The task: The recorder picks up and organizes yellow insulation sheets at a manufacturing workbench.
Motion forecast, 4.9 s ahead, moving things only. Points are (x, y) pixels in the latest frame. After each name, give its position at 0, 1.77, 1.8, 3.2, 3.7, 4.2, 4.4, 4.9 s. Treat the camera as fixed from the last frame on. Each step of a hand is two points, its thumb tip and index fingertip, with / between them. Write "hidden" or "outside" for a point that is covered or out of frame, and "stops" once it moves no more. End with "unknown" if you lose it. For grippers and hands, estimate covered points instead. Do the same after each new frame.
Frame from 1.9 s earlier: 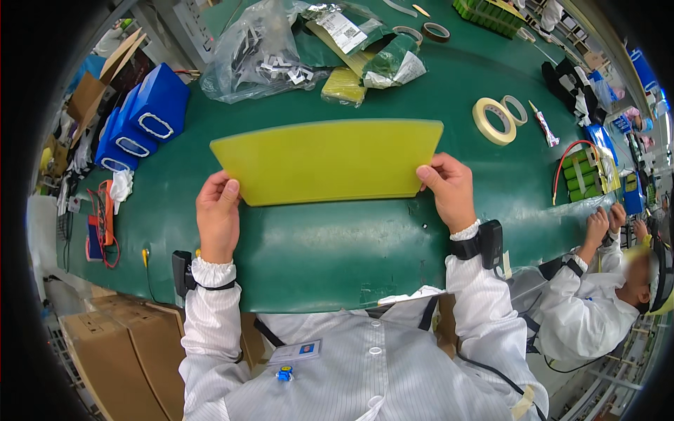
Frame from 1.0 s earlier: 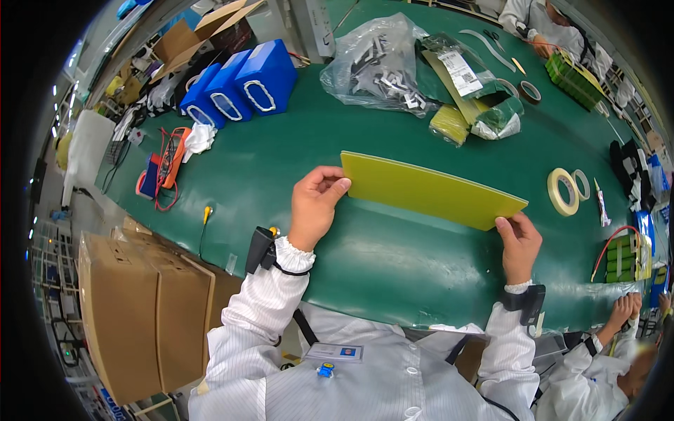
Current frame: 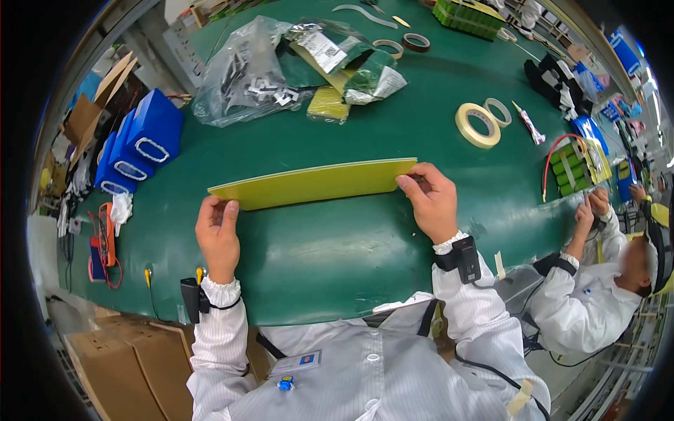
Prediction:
right hand: (402, 179)/(404, 173) (403, 180)/(405, 185) (403, 180)/(405, 185) (404, 178)/(403, 184) (389, 176)/(389, 179) (388, 176)/(378, 172) stops

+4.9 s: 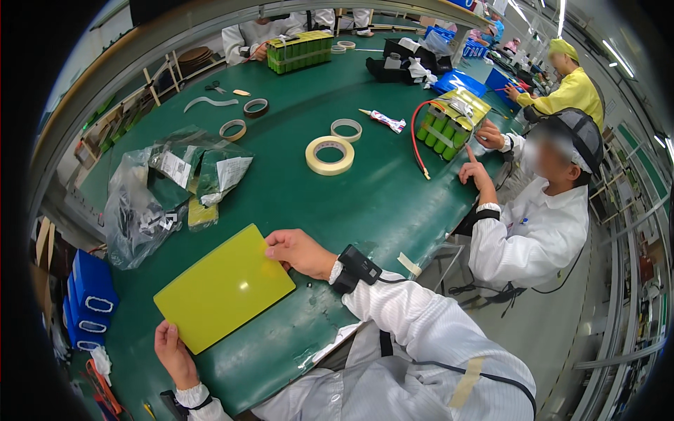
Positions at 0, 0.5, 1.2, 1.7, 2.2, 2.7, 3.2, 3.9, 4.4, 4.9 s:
right hand: (267, 250)/(262, 252) (268, 250)/(263, 252) (278, 248)/(272, 248) (276, 245)/(274, 245) (276, 248)/(273, 246) (265, 252)/(262, 250) (264, 252)/(258, 251) (268, 254)/(260, 254) (271, 258)/(261, 260) (267, 261)/(261, 263)

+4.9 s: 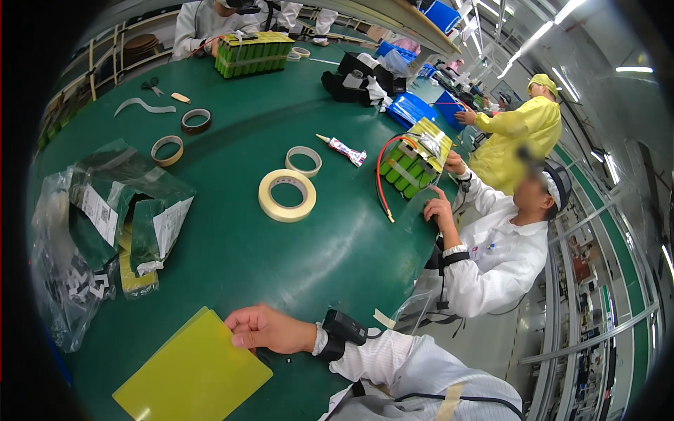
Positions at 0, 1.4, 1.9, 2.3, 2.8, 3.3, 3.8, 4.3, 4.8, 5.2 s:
yellow insulation sheet: (193, 372) (182, 366) (184, 370) (183, 370) (185, 370) (190, 371) (188, 369) (178, 388) (180, 382) (180, 380)
left hand: outside/(144, 420) (137, 419)/(137, 411) (137, 419)/(138, 412) (137, 419)/(140, 413) outside/(138, 411) outside outside outside (142, 420)/(136, 416) outside/(131, 417)
right hand: (233, 340)/(223, 339) (226, 331)/(215, 329) (229, 330)/(217, 330) (228, 330)/(218, 330) (226, 327)/(228, 335) (229, 331)/(234, 341) (228, 328)/(225, 335) (234, 332)/(222, 322) (242, 320)/(238, 308) (246, 323)/(240, 310)

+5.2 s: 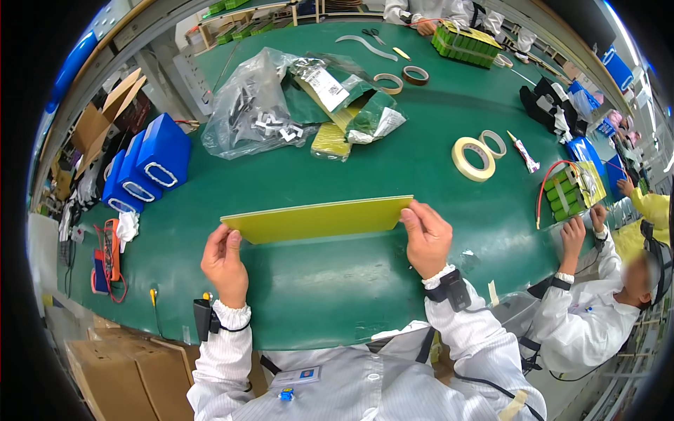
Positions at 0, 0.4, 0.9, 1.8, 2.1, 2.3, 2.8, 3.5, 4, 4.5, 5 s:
yellow insulation sheet: (319, 219) (321, 210) (342, 205) (341, 210) (349, 219) (327, 250) stops
left hand: (233, 234)/(230, 225) (228, 225)/(222, 218) (234, 221)/(227, 212) (246, 224)/(239, 216) (265, 234)/(261, 225) (276, 247)/(277, 249) (273, 295)/(279, 287) (264, 396)/(264, 392) outside (495, 405)/(492, 402) (574, 384)/(571, 379)
right hand: (406, 212)/(407, 202) (387, 211)/(391, 197) (375, 225)/(395, 195) (386, 221)/(390, 216) (389, 235)/(401, 217) (391, 305)/(411, 281) outside outside outside outside outside

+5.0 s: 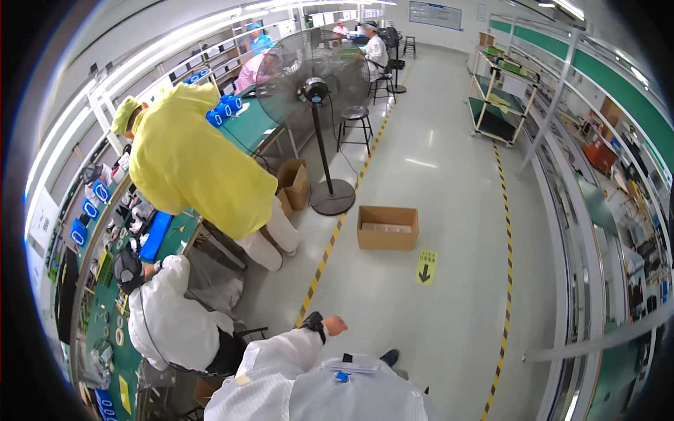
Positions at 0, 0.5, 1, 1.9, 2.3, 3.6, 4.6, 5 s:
left hand: (347, 329)/(342, 327) (363, 305)/(365, 304) (450, 194)/(445, 196) (449, 148)/(446, 151) (447, 134)/(446, 136) (456, 107)/(456, 109) (505, 178)/(504, 182) (489, 182)/(489, 187)
right hand: (428, 412)/(429, 410) (501, 315)/(499, 317) (504, 274)/(504, 277) (511, 175)/(511, 176) (503, 156)/(503, 158) (498, 133)/(498, 134) (476, 130)/(474, 132) (442, 135)/(448, 137)

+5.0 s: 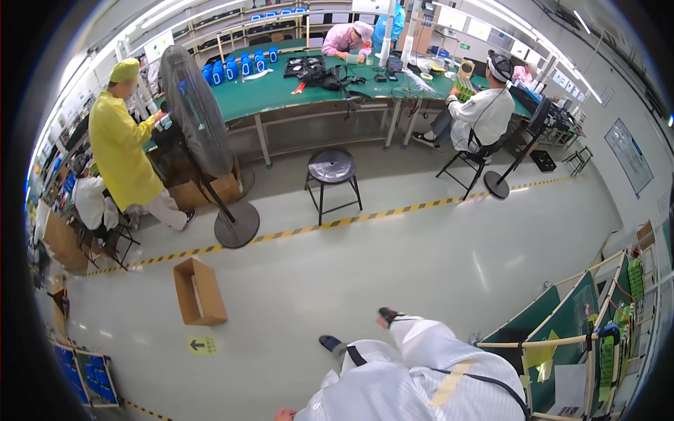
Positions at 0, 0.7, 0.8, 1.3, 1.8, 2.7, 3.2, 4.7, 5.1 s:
left hand: (291, 405)/(288, 405) outside outside (162, 397)/(164, 398) (131, 364)/(133, 366) (83, 316)/(84, 317) (73, 269)/(74, 269) (78, 206)/(79, 202) (70, 194)/(71, 190)
right hand: (378, 308)/(380, 320) (310, 355)/(310, 350) (289, 353)/(289, 349) (179, 317)/(181, 315) (144, 298)/(147, 296) (98, 254)/(100, 256) (90, 242)/(92, 242) (81, 202)/(82, 202) (74, 203)/(76, 201)

